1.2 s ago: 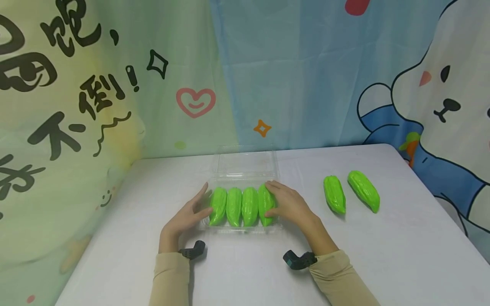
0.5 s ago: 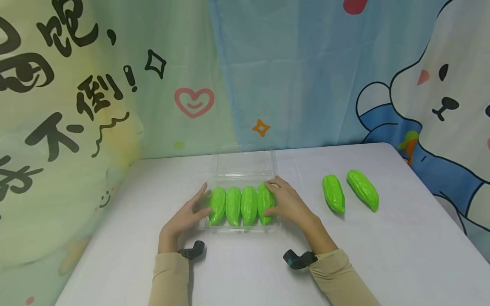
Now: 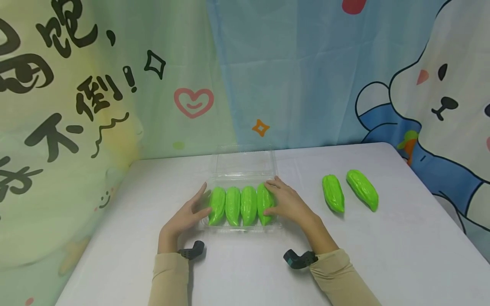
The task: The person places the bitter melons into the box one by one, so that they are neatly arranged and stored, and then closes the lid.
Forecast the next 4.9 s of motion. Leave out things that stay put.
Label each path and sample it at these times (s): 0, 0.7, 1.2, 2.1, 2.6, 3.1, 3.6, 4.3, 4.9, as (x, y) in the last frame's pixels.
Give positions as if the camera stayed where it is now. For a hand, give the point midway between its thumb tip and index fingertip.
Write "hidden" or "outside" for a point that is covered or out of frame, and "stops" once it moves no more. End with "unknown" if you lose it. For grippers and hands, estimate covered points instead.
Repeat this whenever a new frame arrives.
right hand: (269, 197) (269, 195) (284, 182) (331, 174) (333, 180) (333, 185) stops

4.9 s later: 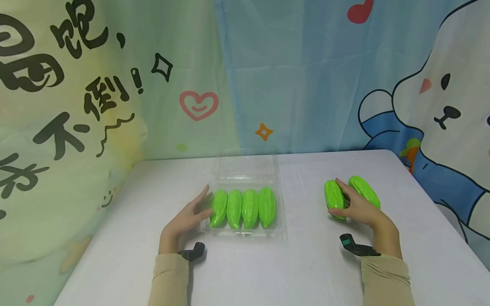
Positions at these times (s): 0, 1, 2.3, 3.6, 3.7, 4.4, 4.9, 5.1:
green bitter melon: (335, 199) hidden (333, 192) (320, 183) (319, 183) (310, 181) (306, 181) (304, 181)

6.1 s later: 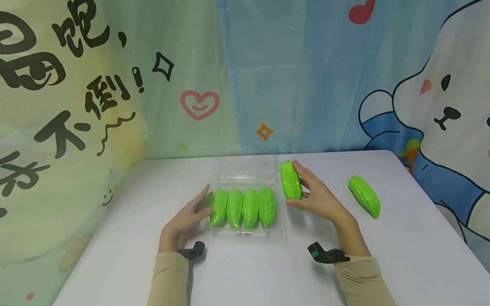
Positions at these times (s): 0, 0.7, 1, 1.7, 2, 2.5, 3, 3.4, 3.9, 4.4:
green bitter melon: (291, 182) (282, 185) (278, 186) (270, 188) (265, 189) (246, 189) (236, 187) (233, 189) (231, 191) (229, 193)
right hand: (293, 180) (285, 183) (281, 184) (273, 185) (269, 185) (249, 185) (240, 181) (236, 183) unknown

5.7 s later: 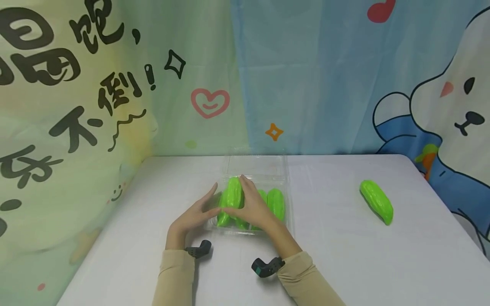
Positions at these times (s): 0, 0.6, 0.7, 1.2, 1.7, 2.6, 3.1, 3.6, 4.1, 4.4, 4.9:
right hand: (238, 190) (240, 191) (240, 192) (240, 193) (241, 192) (245, 188) (258, 182) (270, 177) (287, 171) (297, 169) (327, 163)

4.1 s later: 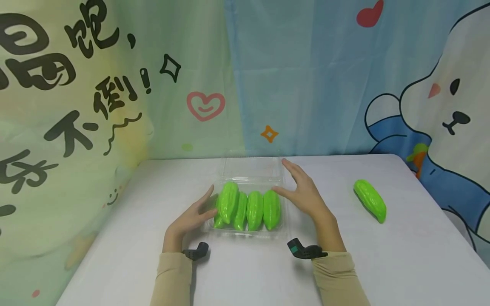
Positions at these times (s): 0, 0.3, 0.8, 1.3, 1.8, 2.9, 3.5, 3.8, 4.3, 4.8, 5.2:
right hand: (282, 172) (292, 170) (321, 163) (349, 164) (366, 168) (376, 179) unknown

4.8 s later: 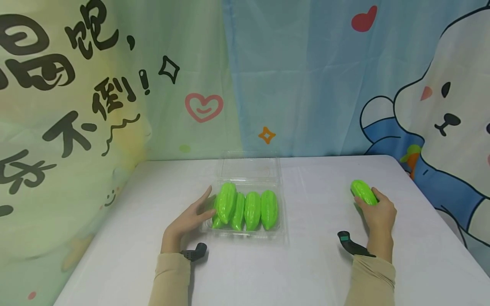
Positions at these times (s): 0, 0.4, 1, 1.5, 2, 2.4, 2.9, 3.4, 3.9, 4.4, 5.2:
green bitter melon: (367, 197) (366, 195) (363, 191) (361, 188) (353, 184) (342, 179) (337, 177) (331, 175) (321, 173) (313, 174) (295, 178)

